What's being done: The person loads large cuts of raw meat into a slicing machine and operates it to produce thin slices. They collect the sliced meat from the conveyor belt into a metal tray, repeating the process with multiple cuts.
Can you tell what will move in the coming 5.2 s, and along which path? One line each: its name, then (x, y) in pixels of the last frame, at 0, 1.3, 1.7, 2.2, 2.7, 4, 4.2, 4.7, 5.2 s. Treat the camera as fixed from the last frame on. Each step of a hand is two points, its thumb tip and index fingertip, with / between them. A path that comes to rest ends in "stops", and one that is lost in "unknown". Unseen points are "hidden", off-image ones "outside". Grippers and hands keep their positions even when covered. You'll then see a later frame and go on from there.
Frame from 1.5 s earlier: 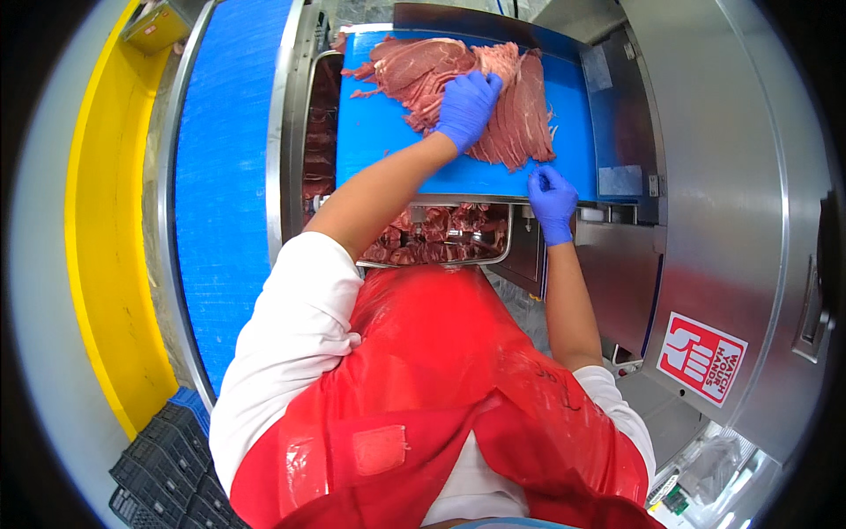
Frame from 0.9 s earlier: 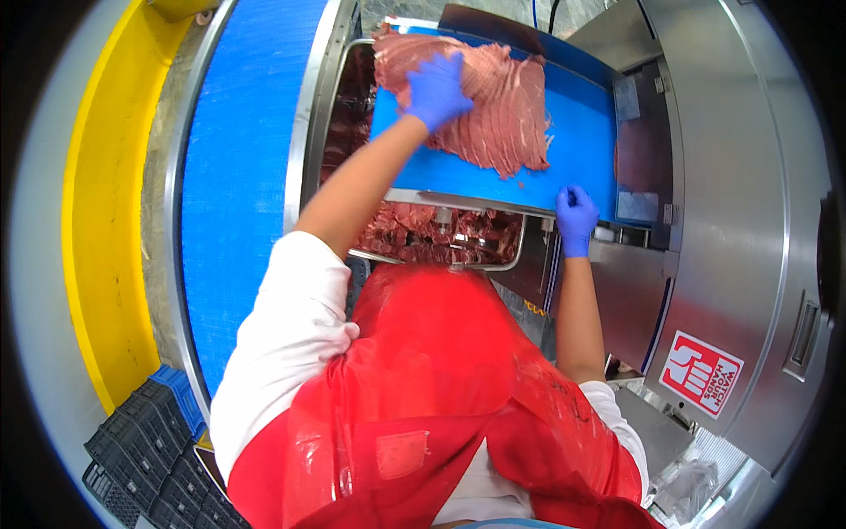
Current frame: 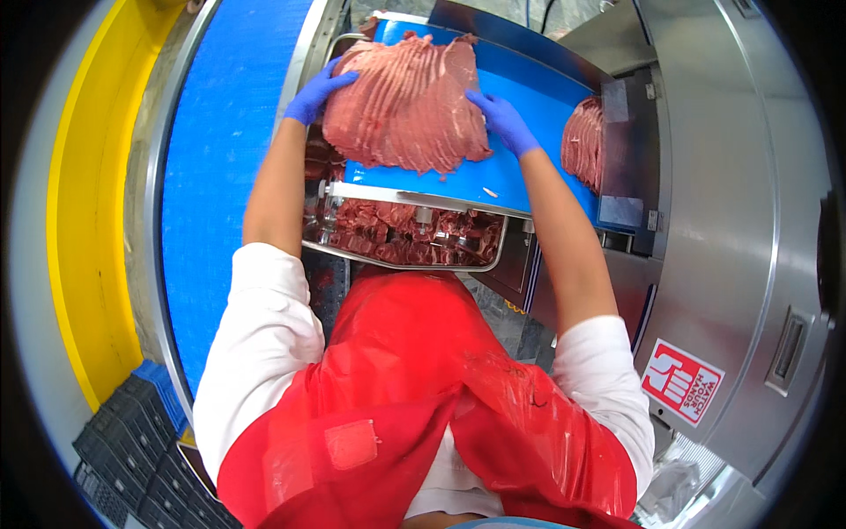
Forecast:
pile of thin meat slices: (403, 106) (350, 259) (396, 226) (396, 226) (396, 226) hidden hidden hidden hidden
pile of thin meat slices: (584, 142) (584, 142) (584, 142) (584, 142) (584, 142) (477, 114) (477, 125) hidden hidden
left hand: (354, 74)/(354, 61) (355, 286)/(357, 267) (401, 258)/(407, 249) (381, 191)/(401, 177) (473, 181)/(476, 167) (450, 55)/(437, 54) (475, 67)/(458, 58) (587, 133)/(556, 96) (590, 142)/(559, 93)
right hand: (470, 97)/(475, 103) (352, 266)/(336, 218) (412, 247)/(425, 219) (497, 227)/(494, 242) (562, 182)/(562, 187) (610, 211)/(609, 220) (616, 215)/(613, 222) (631, 225)/(626, 227) (641, 230)/(635, 233)

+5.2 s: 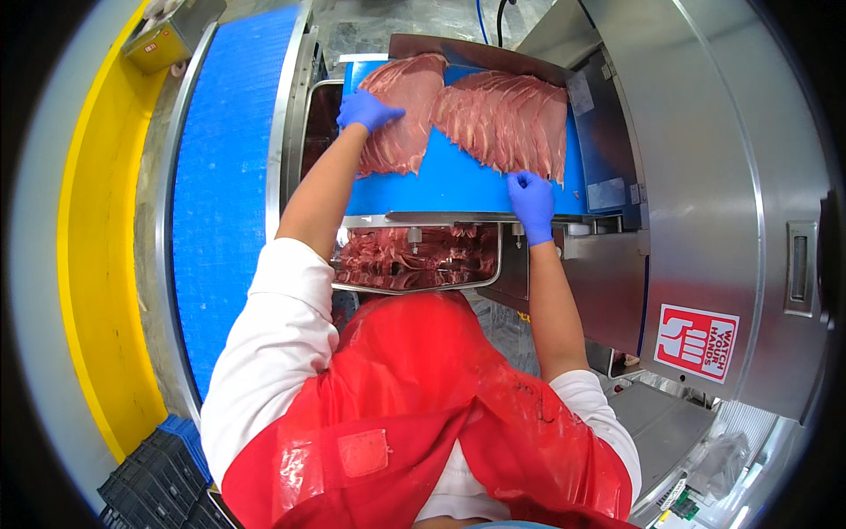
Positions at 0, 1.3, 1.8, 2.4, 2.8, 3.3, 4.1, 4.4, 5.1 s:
pile of thin meat slices: (509, 123) (482, 131) (457, 132) (433, 132) (416, 133) (416, 133) hidden hidden hidden
left hand: (402, 113)/(354, 90) (443, 117)/(404, 102) (407, 119)/(381, 119) (401, 130)/(389, 126) (411, 134)/(398, 127) (485, 213)/(480, 195) (625, 396)/(639, 405) (592, 382)/(593, 375) (669, 373)/(665, 369)
right hand: (512, 175)/(516, 182) (560, 195)/(561, 200) (563, 194)/(564, 201) (563, 195)/(564, 202) (565, 195)/(567, 200) (566, 195)/(567, 200) (603, 407)/(599, 401) (630, 457)/(626, 455) (670, 470)/(667, 471)

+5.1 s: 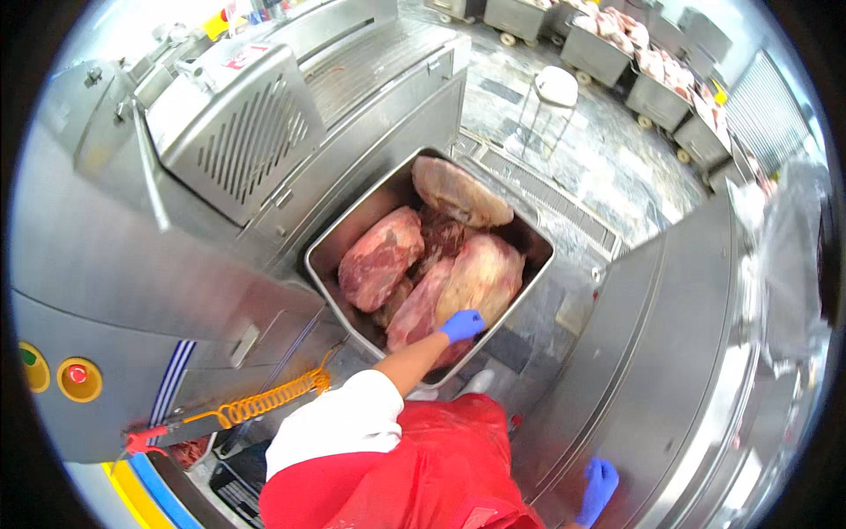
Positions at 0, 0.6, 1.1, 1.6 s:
left hand: (480, 327)/(477, 323) (522, 283)/(513, 294) (501, 230)/(501, 239) (440, 47)/(432, 43)
right hand: (597, 460)/(593, 464) (667, 266)/(669, 272) (648, 259)/(650, 265) (573, 73)/(574, 76)

